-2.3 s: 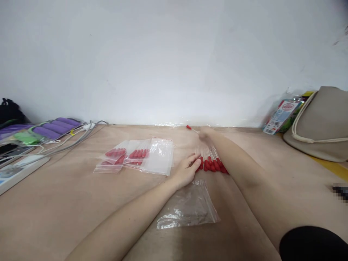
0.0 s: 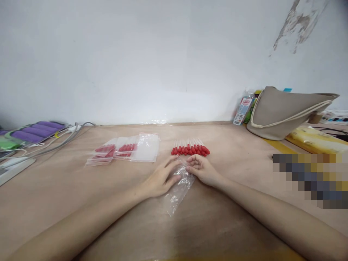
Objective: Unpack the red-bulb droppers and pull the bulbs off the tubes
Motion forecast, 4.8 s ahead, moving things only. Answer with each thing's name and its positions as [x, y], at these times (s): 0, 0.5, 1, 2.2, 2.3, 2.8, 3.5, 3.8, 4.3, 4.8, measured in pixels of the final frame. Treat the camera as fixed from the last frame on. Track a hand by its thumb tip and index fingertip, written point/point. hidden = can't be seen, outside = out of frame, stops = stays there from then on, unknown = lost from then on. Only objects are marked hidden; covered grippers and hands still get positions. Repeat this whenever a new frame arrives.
clear zip bag: [177, 186] [150, 145] [151, 150] stops
clear zip bag: [127, 147] [127, 147] [127, 148] [171, 167] [172, 167] [173, 167] [173, 167] [173, 167] [176, 178] [175, 177]
left hand: [179, 174]/[184, 163] [152, 150]/[151, 145] [121, 154]/[129, 147] [174, 179]/[177, 178] [176, 179]/[178, 176] [176, 175]/[176, 178] [176, 173]/[175, 175] [175, 171]/[175, 176] [169, 168]/[173, 161] [161, 163]/[162, 153]
right hand: [185, 168]/[189, 163] [187, 165]/[191, 158] [187, 167]/[189, 161] [183, 176]/[182, 177] [182, 175]/[182, 177] [183, 175]/[180, 177] [180, 172]/[178, 175] [179, 173]/[178, 176] [193, 180]/[192, 183] [191, 170]/[187, 170]

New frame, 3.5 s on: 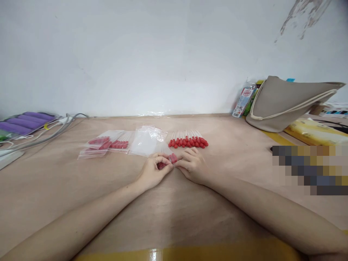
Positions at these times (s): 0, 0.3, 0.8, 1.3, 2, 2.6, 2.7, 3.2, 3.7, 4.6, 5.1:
clear zip bag: [170, 159] [170, 159] [173, 170] [172, 169] [175, 172] [176, 172] [176, 172] [177, 170] [178, 170] stops
small bunch of red-bulb droppers: hidden hidden hidden [174, 164] [175, 166] [176, 168] [177, 167] [183, 162] [203, 151] [177, 138] [175, 140]
small bunch of red-bulb droppers: hidden hidden hidden [171, 172] [176, 175] stops
left hand: [173, 165]/[172, 167] [172, 164]/[171, 168] [166, 160]/[170, 153] [158, 156]/[158, 146] [172, 175]/[175, 163] [172, 174]/[175, 162] [172, 174]/[175, 162] [172, 173]/[174, 160] [172, 173]/[173, 160] [167, 127]/[179, 134] [168, 131]/[171, 131]
right hand: [177, 164]/[175, 167] [176, 165]/[175, 168] [190, 172]/[189, 175] [188, 162]/[184, 162] [185, 170]/[182, 167] [184, 177]/[184, 169] [183, 175]/[183, 168] [186, 162]/[185, 160] [212, 144]/[209, 144] [179, 139]/[178, 136] [197, 155]/[198, 154]

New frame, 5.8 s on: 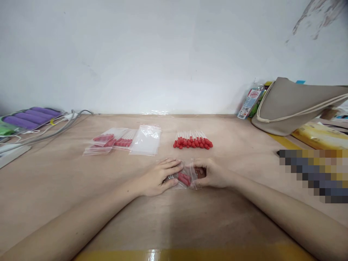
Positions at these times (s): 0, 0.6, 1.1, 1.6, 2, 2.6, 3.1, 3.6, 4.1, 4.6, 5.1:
clear zip bag: [181, 175] [182, 173] [182, 173] [183, 175] [185, 175] [182, 172] [179, 173] [176, 175] [170, 180] [149, 139] [145, 142]
small bunch of red-bulb droppers: [181, 177] [183, 173] [185, 171] [188, 173] [189, 174] [219, 136] [209, 139] [211, 142] stops
left hand: [178, 181]/[185, 167] [178, 172]/[183, 163] [179, 175]/[184, 163] [179, 178]/[184, 163] [178, 179]/[184, 163] [176, 177]/[180, 166] [185, 183]/[193, 168] [177, 166]/[176, 161] [175, 173]/[171, 160] [149, 138]/[147, 132] [120, 134]/[113, 133]
right hand: [192, 189]/[188, 176] [189, 184]/[189, 178] [190, 176]/[195, 173] [194, 181]/[198, 175] [196, 185]/[197, 175] [227, 136]/[225, 135] [215, 144]/[210, 139] [218, 141]/[214, 139] [185, 178]/[179, 167] [189, 173]/[184, 163] [188, 173]/[184, 166]

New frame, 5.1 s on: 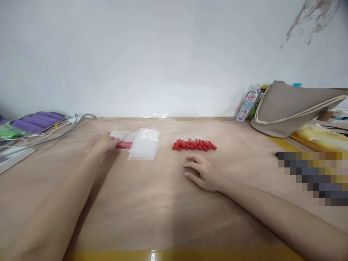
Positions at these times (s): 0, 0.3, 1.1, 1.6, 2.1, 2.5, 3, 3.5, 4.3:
clear zip bag: [113, 136] [114, 135] [186, 170] [190, 173] [190, 179] [190, 179] [191, 179] [191, 179] [193, 182]
left hand: [121, 136]/[115, 135] [113, 131]/[112, 133] [174, 172]/[178, 156] [177, 169]/[175, 165] [181, 170]/[179, 166] [181, 171]/[181, 168] [182, 176]/[183, 169] [181, 174]/[183, 168] [178, 176]/[181, 170]
right hand: [188, 175]/[184, 168] [188, 175]/[184, 167] [190, 188]/[182, 163] [199, 189]/[185, 165] [184, 166]/[179, 168] [183, 162]/[180, 169] [184, 164]/[181, 166] stops

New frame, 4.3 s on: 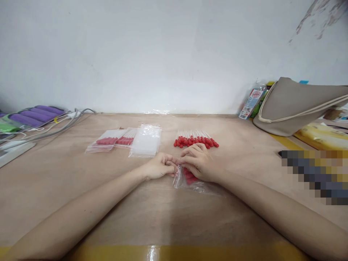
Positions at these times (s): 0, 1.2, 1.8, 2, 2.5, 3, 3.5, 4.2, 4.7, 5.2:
clear zip bag: [196, 179] [201, 185] [202, 187] [202, 187] [203, 187] [202, 186] [198, 180] [190, 167] stops
left hand: [179, 173]/[182, 167] [179, 175]/[180, 181] [183, 175]/[182, 176] [179, 175]/[180, 175] [180, 176]/[180, 178] [181, 175]/[179, 177] [173, 170]/[176, 174] [178, 166]/[180, 161] [183, 174]/[182, 158] [184, 173]/[184, 166]
right hand: [184, 162]/[180, 163] [186, 161]/[184, 153] [182, 173]/[180, 180] [185, 172]/[184, 179] [188, 170]/[186, 177] [184, 176]/[189, 182] [192, 164]/[186, 164] [198, 173]/[199, 165] [198, 167]/[199, 161] [197, 166]/[199, 162]

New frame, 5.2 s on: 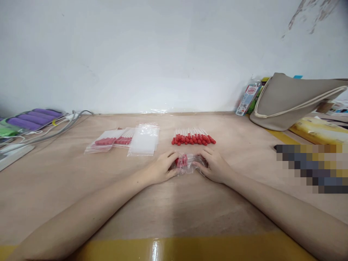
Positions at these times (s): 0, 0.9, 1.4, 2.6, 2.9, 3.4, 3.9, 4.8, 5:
small bunch of red-bulb droppers: [182, 161] [174, 157] [146, 126] [169, 138] [170, 138] [170, 138] [170, 138] hidden hidden
small bunch of red-bulb droppers: hidden [184, 159] [183, 160] [183, 160] [183, 160] [181, 159] [171, 153] [170, 135] [168, 135]
left hand: [182, 169]/[182, 163] [176, 159]/[175, 157] [148, 128]/[148, 125] [165, 139]/[165, 139] [173, 163]/[177, 158] [178, 164]/[183, 157] [168, 155]/[171, 151] [174, 138]/[174, 135] [175, 142]/[172, 133]

